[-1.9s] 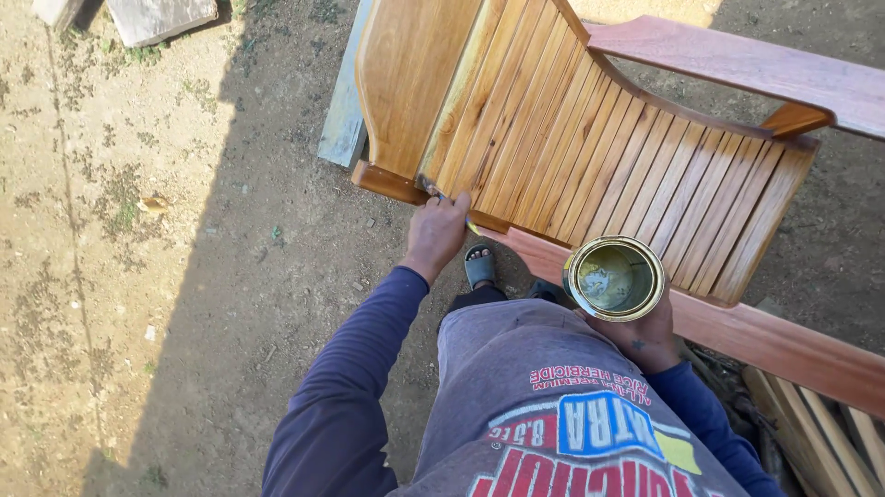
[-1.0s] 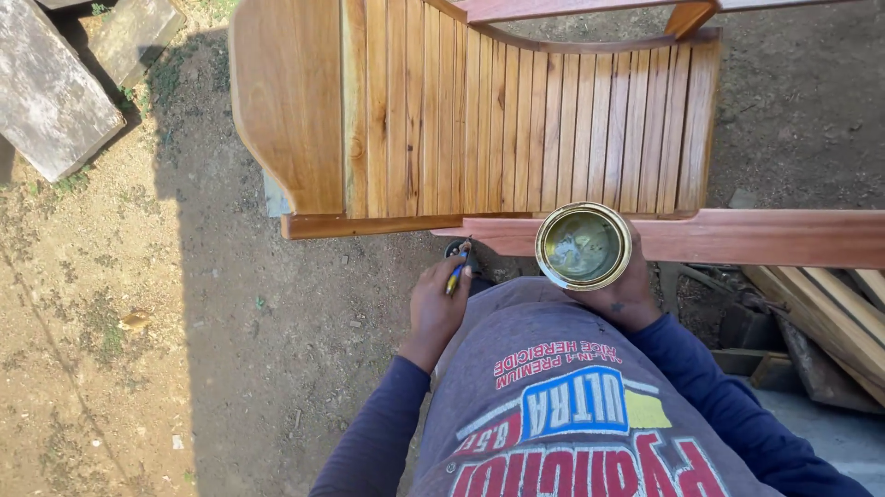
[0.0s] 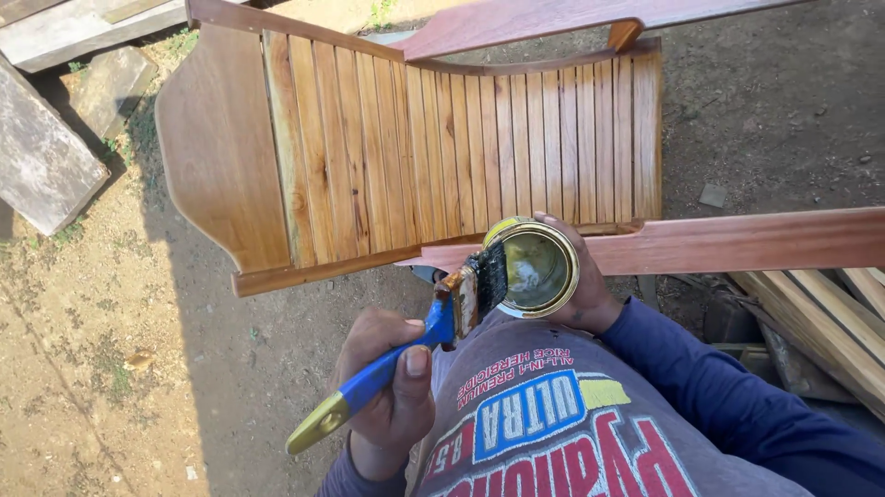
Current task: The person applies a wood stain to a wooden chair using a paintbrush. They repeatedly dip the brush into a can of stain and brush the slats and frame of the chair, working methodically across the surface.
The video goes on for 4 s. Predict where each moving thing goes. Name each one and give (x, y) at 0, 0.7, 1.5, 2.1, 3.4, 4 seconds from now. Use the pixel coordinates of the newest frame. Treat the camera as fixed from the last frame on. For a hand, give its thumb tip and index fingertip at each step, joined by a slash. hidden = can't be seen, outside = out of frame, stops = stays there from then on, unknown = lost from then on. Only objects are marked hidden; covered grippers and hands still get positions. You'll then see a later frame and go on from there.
blue and yellow handled paintbrush: (422, 331) (518, 284) (518, 256) (518, 258) (441, 288) (435, 262)
open can of wood stain: (532, 266) (531, 262) (532, 260) (527, 260) (533, 259) (528, 248)
left hand: (421, 351)/(410, 328) (536, 300)/(521, 283) (535, 261)/(522, 249) (534, 264)/(521, 255) (397, 289)/(414, 286) (385, 289)/(404, 272)
right hand: (513, 309)/(549, 221) (521, 307)/(557, 214) (519, 301)/(557, 213) (519, 302)/(550, 215) (525, 314)/(548, 212) (531, 288)/(538, 203)

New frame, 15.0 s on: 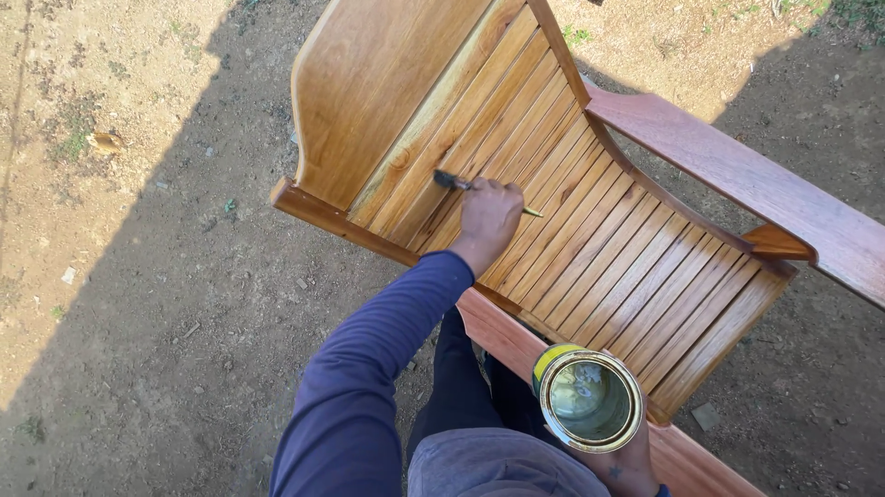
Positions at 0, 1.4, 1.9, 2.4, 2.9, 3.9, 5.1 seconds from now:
blue and yellow handled paintbrush: (477, 191) (450, 219) (482, 357) (497, 445) (497, 441) (487, 427) (416, 362)
open can of wood stain: hidden (590, 391) (563, 360) (521, 389) (517, 398) (501, 400) (506, 355)
left hand: (504, 202)/(498, 198) (467, 238)/(465, 233) (476, 378)/(468, 362) (494, 469)/(493, 449) (498, 468)/(500, 445) (494, 447)/(493, 430) (372, 351)/(387, 349)

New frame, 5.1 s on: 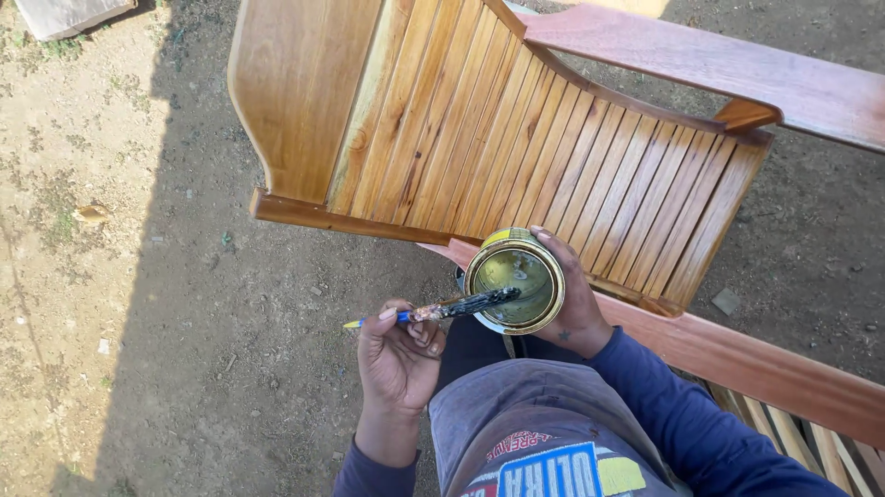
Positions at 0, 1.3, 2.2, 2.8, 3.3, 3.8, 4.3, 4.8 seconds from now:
blue and yellow handled paintbrush: (433, 312) (442, 152) (422, 197) (416, 192) (444, 162) (403, 236) (418, 209) (408, 246)
open can of wood stain: (514, 283) (575, 299) (562, 300) (582, 305) (588, 308) (573, 308) (577, 308) (564, 312)
left hand: (389, 314)/(402, 309) (460, 167)/(451, 153) (442, 209)/(430, 201) (430, 206)/(427, 203) (462, 170)/(462, 166) (420, 247)/(419, 245) (440, 213)/(438, 212) (423, 257)/(421, 250)
right hand: (502, 329)/(538, 239) (604, 261)/(576, 257) (547, 345)/(581, 259) (610, 270)/(582, 264) (614, 270)/(583, 265) (597, 274)/(570, 268) (600, 276)/(573, 271) (578, 295)/(562, 272)

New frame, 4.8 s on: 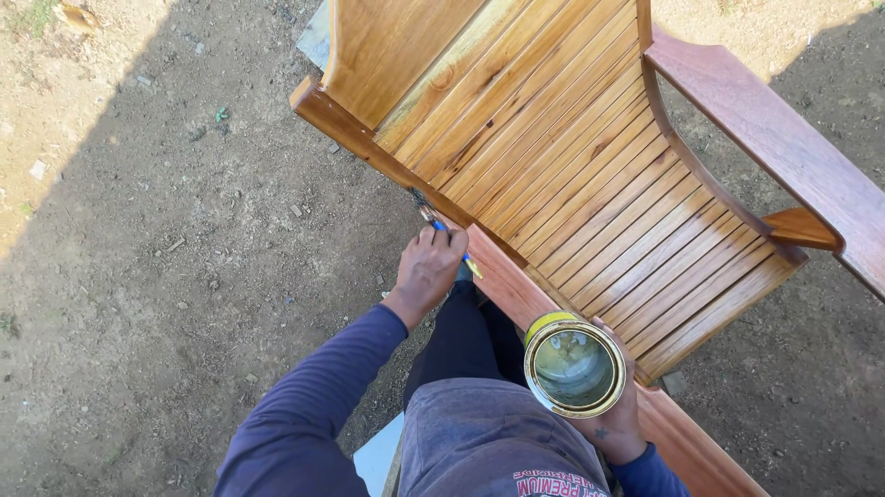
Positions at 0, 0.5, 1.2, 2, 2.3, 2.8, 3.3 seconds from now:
blue and yellow handled paintbrush: (441, 228) (424, 214) (478, 227) (450, 228) (494, 181) (449, 236) (456, 227)
left hand: (451, 246)/(453, 238) (435, 239)/(436, 232) (492, 240)/(490, 239) (460, 241)/(462, 236) (506, 199)/(506, 196) (461, 255)/(461, 249) (474, 234)/(463, 228)
right hand: (599, 356)/(586, 323) (613, 350)/(593, 322) (541, 404)/(598, 329) (553, 393)/(605, 325) (559, 392)/(602, 325) (594, 351)/(587, 318) (593, 359)/(588, 322)

